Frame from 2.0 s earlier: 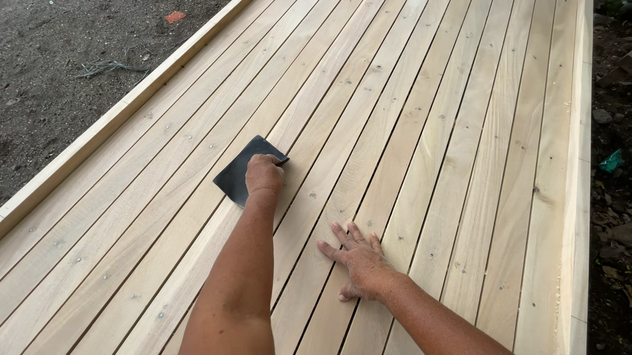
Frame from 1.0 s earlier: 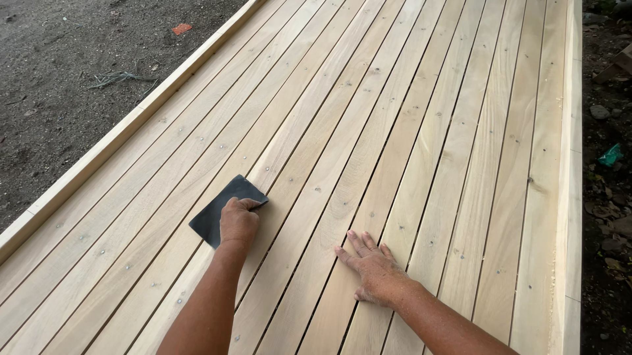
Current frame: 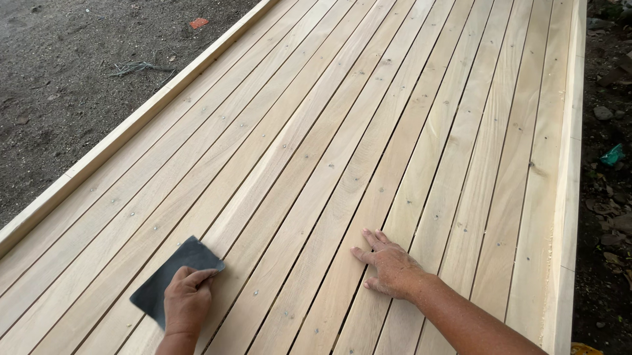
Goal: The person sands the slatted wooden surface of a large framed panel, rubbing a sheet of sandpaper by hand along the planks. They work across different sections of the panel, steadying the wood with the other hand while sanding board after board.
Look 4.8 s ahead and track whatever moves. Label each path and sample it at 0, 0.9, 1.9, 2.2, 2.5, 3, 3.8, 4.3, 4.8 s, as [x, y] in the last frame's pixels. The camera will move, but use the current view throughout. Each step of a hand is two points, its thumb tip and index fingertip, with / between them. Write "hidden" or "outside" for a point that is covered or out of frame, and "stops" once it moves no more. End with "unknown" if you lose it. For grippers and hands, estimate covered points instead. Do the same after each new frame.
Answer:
dark gray sandpaper sheet: [177, 281] [272, 150] [282, 181] [259, 214] [284, 179] [234, 252] [294, 225] [300, 204] [309, 189]
left hand: [211, 278]/[216, 269] [296, 147]/[303, 138] [305, 180]/[312, 170] [286, 210]/[291, 204] [306, 176]/[315, 165] [262, 249]/[268, 240] [323, 224]/[330, 217] [324, 205]/[332, 195] [335, 185]/[340, 180]
right hand: [369, 290]/[352, 252] [364, 272]/[343, 235] [365, 274]/[344, 235] [365, 273]/[347, 235] [373, 282]/[352, 245] [378, 287]/[361, 254] [383, 292]/[364, 260] [390, 293]/[368, 258] [401, 248]/[409, 204]

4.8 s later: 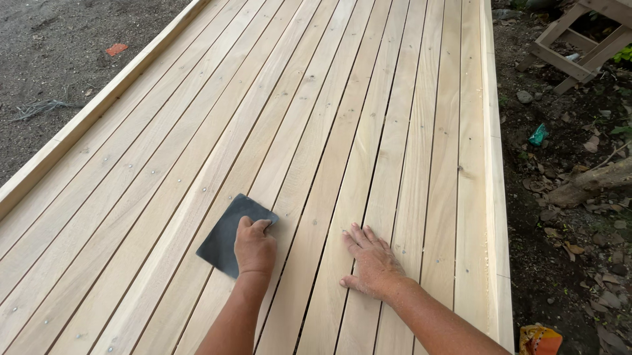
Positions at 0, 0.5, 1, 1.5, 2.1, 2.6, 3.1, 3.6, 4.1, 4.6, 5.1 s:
dark gray sandpaper sheet: [236, 235] [262, 178] [261, 258] [281, 221] [314, 201] [301, 234] [299, 236] [288, 236] [336, 301] [339, 269] [331, 229]
left hand: [265, 225]/[271, 218] [287, 164]/[293, 156] [291, 253]/[296, 246] [308, 216]/[315, 208] [338, 191]/[342, 181] [329, 224]/[334, 217] [328, 234]/[334, 224] [322, 239]/[322, 224] [359, 329]/[366, 289] [366, 288]/[360, 249] [359, 244]/[354, 215]
right hand: [342, 284]/[346, 232] [346, 287]/[343, 232] [345, 287]/[342, 233] [350, 287]/[343, 231] [355, 290]/[347, 234] [358, 290]/[349, 235] [365, 294]/[360, 238] [390, 302]/[389, 236] [393, 299]/[389, 234] [400, 298]/[398, 235] [404, 299]/[395, 239]

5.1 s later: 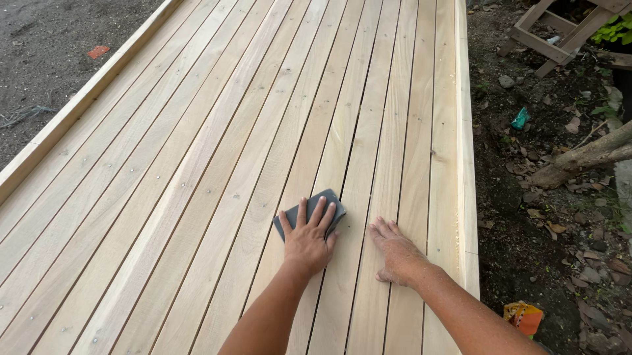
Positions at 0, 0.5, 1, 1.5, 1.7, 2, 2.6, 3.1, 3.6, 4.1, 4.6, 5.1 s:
dark gray sandpaper sheet: [309, 218] [325, 247] [344, 258] [345, 241] [356, 284] [341, 214] [353, 234] [366, 256] [378, 302] [349, 232] [345, 221] [338, 241]
left hand: [336, 231]/[332, 203] [350, 274]/[352, 242] [368, 284]/[369, 248] [375, 261]/[370, 230] [379, 306]/[383, 275] [368, 229]/[363, 203] [381, 256]/[385, 227] [390, 284]/[396, 255] [402, 330]/[410, 297] [378, 244]/[377, 219] [371, 231]/[373, 208] [366, 249]/[368, 225]
right hand: [382, 281]/[373, 225] [372, 284]/[372, 226] [398, 232]/[406, 203] [419, 249]/[423, 225] [441, 235]/[441, 214] [436, 245]/[425, 223] [417, 253]/[414, 234] [419, 245]/[440, 214] [428, 245]/[437, 221] [422, 252]/[418, 236] [413, 259]/[408, 242] [415, 256]/[408, 241]

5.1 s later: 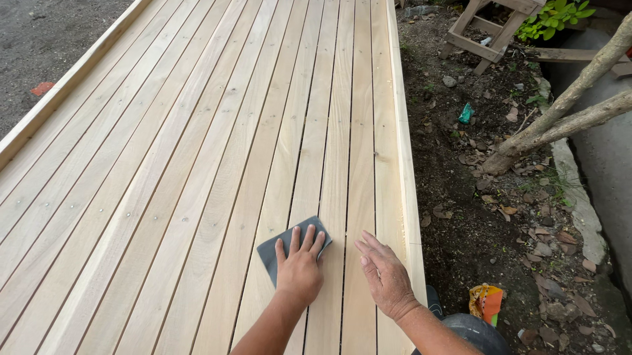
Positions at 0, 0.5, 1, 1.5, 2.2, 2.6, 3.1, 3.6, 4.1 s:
dark gray sandpaper sheet: [293, 250] [295, 280] [313, 252] [341, 227] [302, 222] [294, 245] [288, 291] [271, 268] [244, 245]
left hand: [320, 256]/[321, 232] [323, 289]/[323, 262] [341, 262]/[340, 236] [367, 240]/[369, 219] [329, 231]/[329, 207] [318, 257]/[322, 234] [313, 316]/[318, 279] [301, 285]/[295, 255] [278, 249]/[269, 221]
right hand: [363, 255]/[358, 242] [366, 252]/[361, 242] [384, 246]/[377, 233] [386, 246]/[378, 233] [379, 248]/[372, 236] [364, 255]/[358, 242] [361, 259]/[354, 246] [348, 271]/[341, 258] [350, 271]/[343, 257]

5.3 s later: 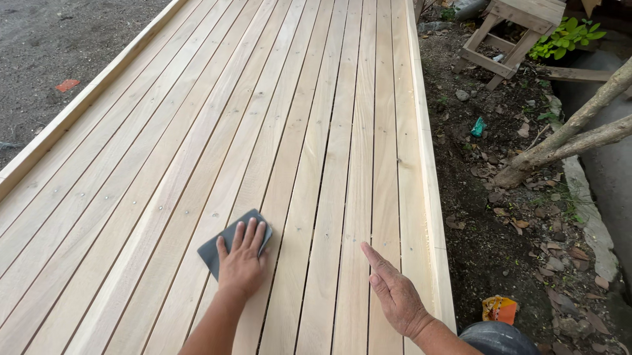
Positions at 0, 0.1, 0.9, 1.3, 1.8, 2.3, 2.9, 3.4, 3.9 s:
dark gray sandpaper sheet: [235, 245] [230, 238] [239, 257] [257, 256] [322, 280] [342, 314] [328, 314] [321, 283] [278, 256]
left hand: [271, 249]/[264, 223] [264, 237]/[255, 212] [272, 266]/[266, 236] [287, 265]/[286, 236] [349, 303]/[352, 271] [371, 348]/[377, 311] [358, 345]/[360, 301] [349, 309]/[352, 270] [310, 265]/[305, 236]
right hand: [369, 272]/[365, 244] [368, 273]/[368, 242] [359, 280]/[370, 232] [360, 280]/[371, 239] [376, 269]/[378, 236] [386, 256]/[383, 231] [383, 259]/[379, 233] [386, 262]/[382, 239] [383, 266]/[379, 243]

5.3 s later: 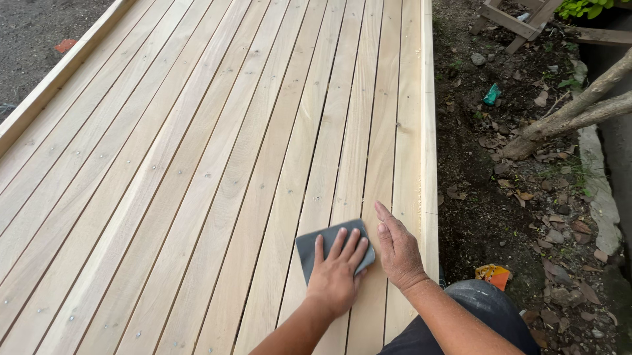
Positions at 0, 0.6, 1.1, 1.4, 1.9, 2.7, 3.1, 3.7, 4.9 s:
dark gray sandpaper sheet: [335, 250] [347, 221] [356, 207] [363, 269] [349, 231] [298, 226] [285, 203] [259, 205] [213, 196]
left hand: [364, 268]/[364, 237] [382, 240]/[379, 211] [389, 226]/[388, 199] [390, 300]/[396, 263] [379, 255]/[377, 220] [324, 247]/[326, 217] [317, 215]/[311, 189] [293, 208]/[283, 181] [247, 191]/[235, 168]
right hand: [381, 222]/[377, 201] [389, 220]/[386, 201] [391, 218]/[389, 198] [378, 221]/[380, 200] [376, 224]/[379, 202] [366, 228]/[365, 207] [372, 225]/[371, 207] [371, 224]/[369, 206] [363, 227]/[360, 211]

